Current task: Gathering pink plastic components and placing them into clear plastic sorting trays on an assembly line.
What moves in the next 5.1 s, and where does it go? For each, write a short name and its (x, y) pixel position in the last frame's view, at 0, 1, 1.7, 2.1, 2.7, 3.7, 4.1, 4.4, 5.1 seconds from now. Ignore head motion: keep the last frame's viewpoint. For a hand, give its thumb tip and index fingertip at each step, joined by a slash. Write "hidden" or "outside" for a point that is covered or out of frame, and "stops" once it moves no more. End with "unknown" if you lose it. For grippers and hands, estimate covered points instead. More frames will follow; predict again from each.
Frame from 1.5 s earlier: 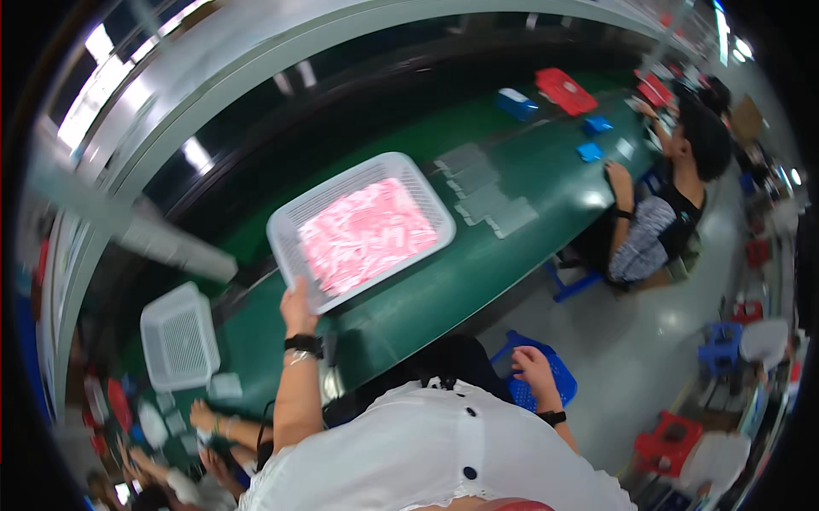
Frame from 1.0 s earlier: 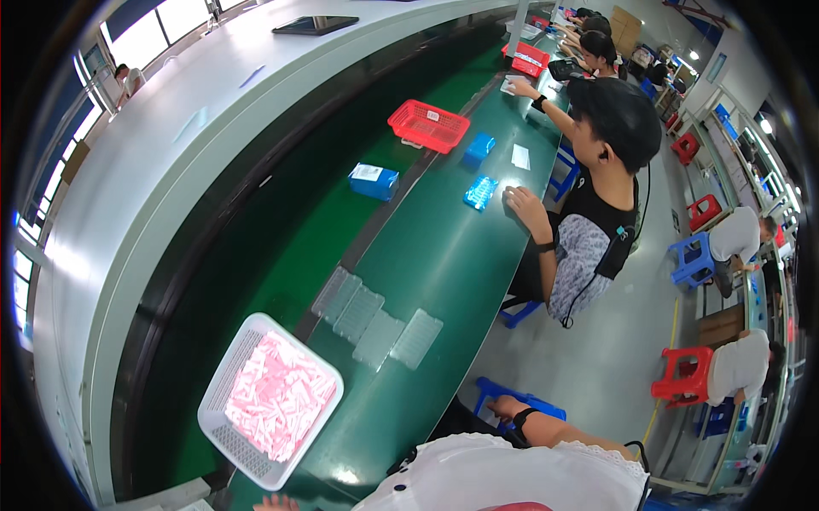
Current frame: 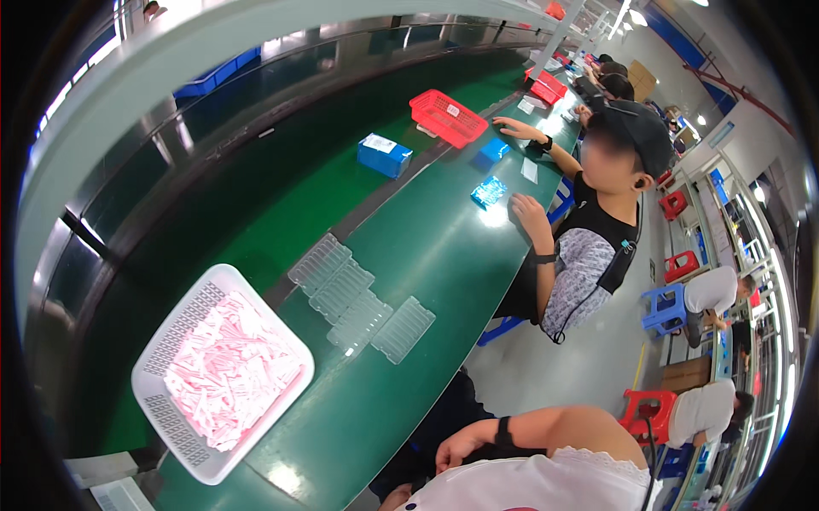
white perforated basket of pink pieces: (224, 373) (224, 373) (224, 373) (224, 373) (224, 373) (207, 377) (213, 369) (211, 376) (211, 364)
clear slotted plastic tray: (403, 330) (403, 330) (403, 330) (403, 330) (394, 330) (354, 416) stops
left hand: outside (420, 466)/(421, 466) (363, 441)/(353, 434) (357, 499)/(348, 492) (288, 470)/(273, 464) (216, 374)/(211, 346) (256, 404)/(235, 354) (251, 401)/(235, 357) (243, 382)/(233, 365)
right hand: (447, 476)/(449, 475) (468, 436)/(467, 435) (424, 420)/(414, 409) (448, 412)/(437, 404) (418, 335)/(384, 313) (303, 379)/(295, 374) (309, 381)/(306, 375) (304, 387)/(301, 381) (305, 374)/(303, 368)

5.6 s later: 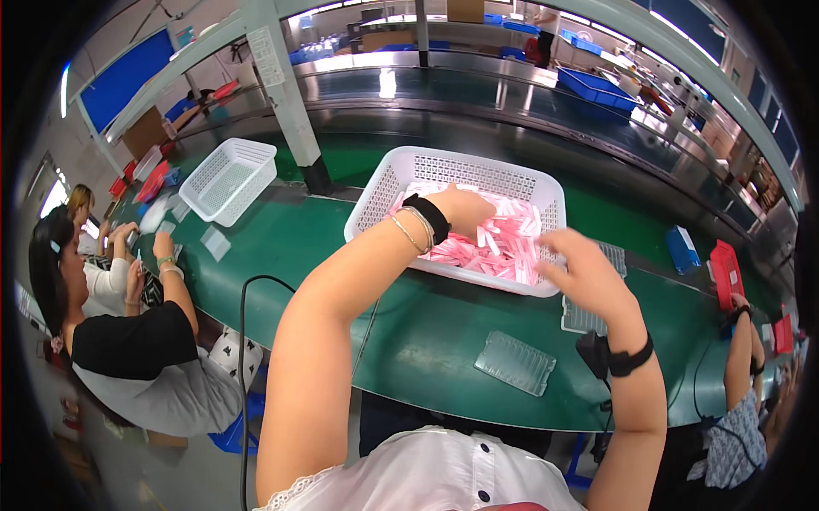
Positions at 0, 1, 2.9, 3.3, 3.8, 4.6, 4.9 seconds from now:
bunch of pink plastic pieces: (484, 220) (502, 175) (510, 178) (500, 205) (492, 199) (500, 196) (495, 184)
left hand: (470, 240)/(480, 219) (514, 189)/(505, 194) (522, 178)/(518, 186) (520, 195)/(521, 201) (507, 193)/(511, 200) (513, 175)/(514, 186) (508, 159)/(509, 169)
right hand: (539, 273)/(539, 238) (529, 229)/(532, 194) (495, 223)/(520, 170) (502, 227)/(509, 192) (492, 220)/(499, 175) (510, 219)/(541, 162) (502, 233)/(513, 183)

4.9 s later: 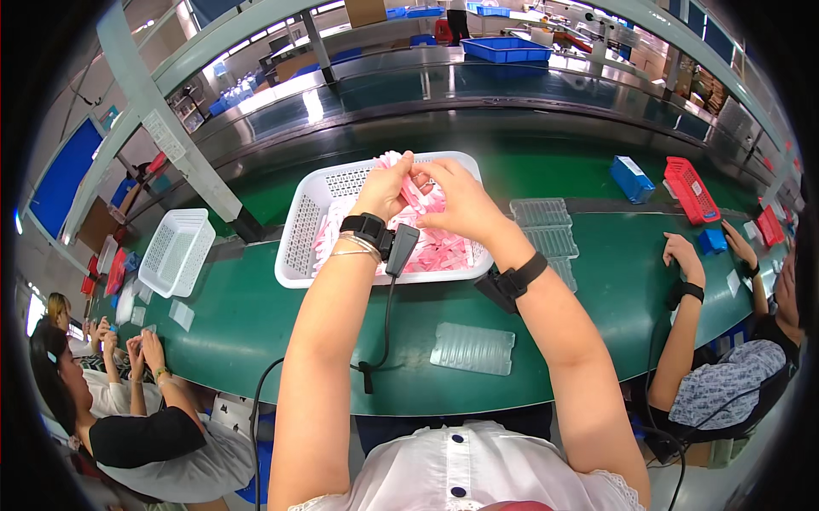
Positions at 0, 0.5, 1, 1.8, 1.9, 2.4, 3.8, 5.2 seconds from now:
bunch of pink plastic pieces: (403, 180) (395, 180) (409, 178) (412, 199) (392, 190) (399, 201) (417, 196) (414, 200)
left hand: (411, 151)/(416, 160) (391, 154)/(391, 164) (411, 156)/(422, 162) (426, 183)/(433, 184) (411, 171)/(412, 179) (411, 184)/(414, 192) (419, 175)/(427, 173) (437, 177)/(442, 171)
right hand: (421, 226)/(417, 174) (421, 200)/(421, 195) (432, 181)/(435, 179) (419, 218)/(402, 173) (451, 177)/(444, 143) (530, 190)/(532, 184) (427, 233)/(387, 165) (429, 220)/(391, 169)

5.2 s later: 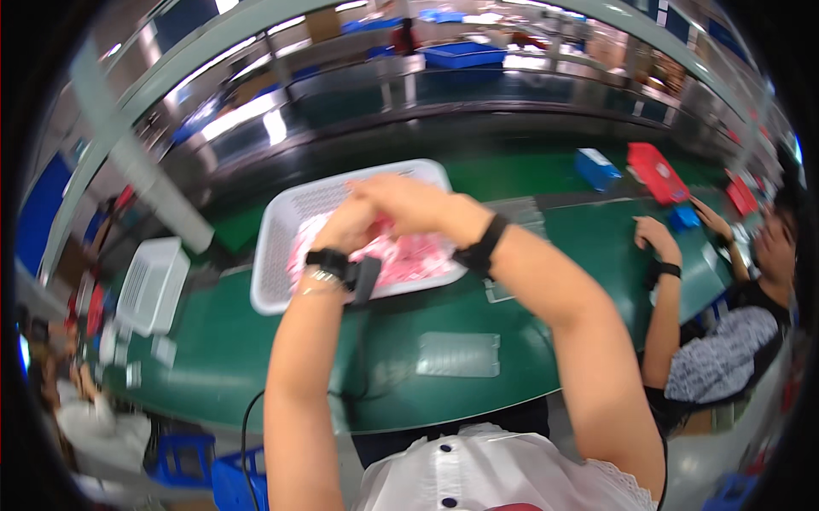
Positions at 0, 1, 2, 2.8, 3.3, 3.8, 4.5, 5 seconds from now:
bunch of pink plastic pieces: (375, 217) (380, 206) (345, 366) (400, 401) (434, 384) (446, 395) (458, 392) (450, 389)
pink plastic piece: hidden hidden hidden hidden hidden (472, 398) (477, 385) (498, 363)
left hand: (395, 192)/(399, 184) (392, 185)/(398, 178) (372, 366)/(376, 357) (420, 402)/(420, 380) (450, 386)/(449, 370) (462, 401)/(472, 394) (474, 395)/(467, 386) (470, 394)/(466, 382)
right hand: (392, 236)/(349, 188) (376, 223)/(354, 179) (536, 387)/(498, 335) (497, 373)/(495, 320) (489, 376)/(489, 343) (480, 394)/(483, 384) (494, 389)/(500, 362) (503, 386)/(507, 382)

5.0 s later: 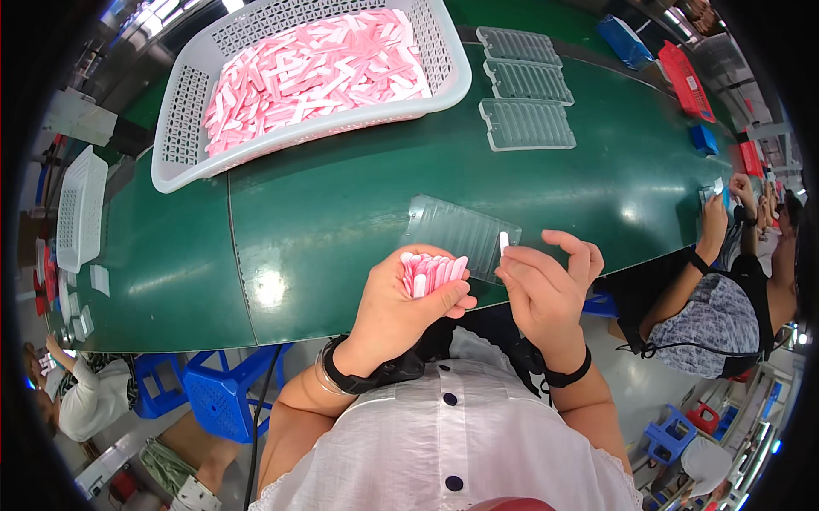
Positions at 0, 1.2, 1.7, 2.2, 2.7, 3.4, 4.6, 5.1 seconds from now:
bunch of pink plastic pieces: (433, 272) (434, 259) (458, 270) (437, 259) (438, 260) (445, 261) (429, 261) (425, 264)
pink plastic piece: hidden hidden hidden (477, 257) hidden hidden (472, 231) (472, 231)
pink plastic piece: hidden hidden hidden hidden hidden (472, 259) (470, 239) (464, 233)
left hand: (461, 282)/(454, 263) (469, 262)/(460, 240) (490, 279)/(490, 262) (472, 265)/(465, 248) (472, 265)/(474, 254) (469, 270)/(473, 257) (458, 273)/(455, 256) (461, 283)/(463, 263)
right hand: (504, 272)/(509, 268) (521, 248)/(525, 246) (493, 271)/(498, 258) (500, 255)/(496, 242) (503, 253)/(514, 245) (483, 250)/(483, 238) (478, 224)/(484, 214) (476, 267)/(474, 249)

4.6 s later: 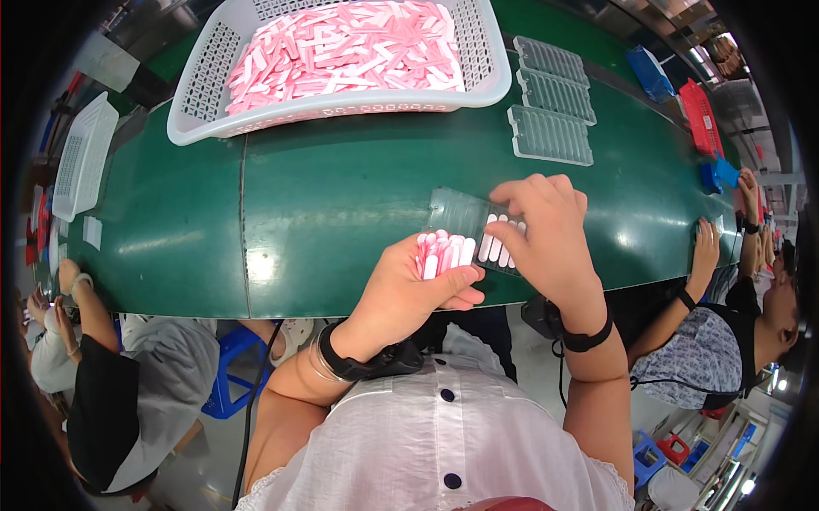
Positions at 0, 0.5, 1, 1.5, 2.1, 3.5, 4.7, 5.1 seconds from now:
bunch of pink plastic pieces: (443, 254) (440, 256) (440, 259) (435, 256) (432, 256) (442, 249) (421, 257) (407, 247)
pink plastic piece: hidden (481, 265) (478, 267) (477, 234) (477, 229) hidden hidden hidden
pink plastic piece: hidden hidden hidden hidden hidden hidden (461, 267) (462, 225)
left hand: (472, 269)/(469, 253) (475, 280)/(477, 260) (471, 270)/(462, 260) (466, 272)/(457, 256) (457, 270)/(463, 253) (469, 264)/(471, 247) (447, 266)/(442, 248) (442, 259)/(432, 247)
right hand: (496, 225)/(503, 216) (490, 266)/(492, 248) (495, 266)/(493, 249) (490, 258)/(484, 240) (475, 261)/(480, 253) (481, 256)/(488, 244) (472, 266)/(471, 254) (476, 209)/(484, 202)

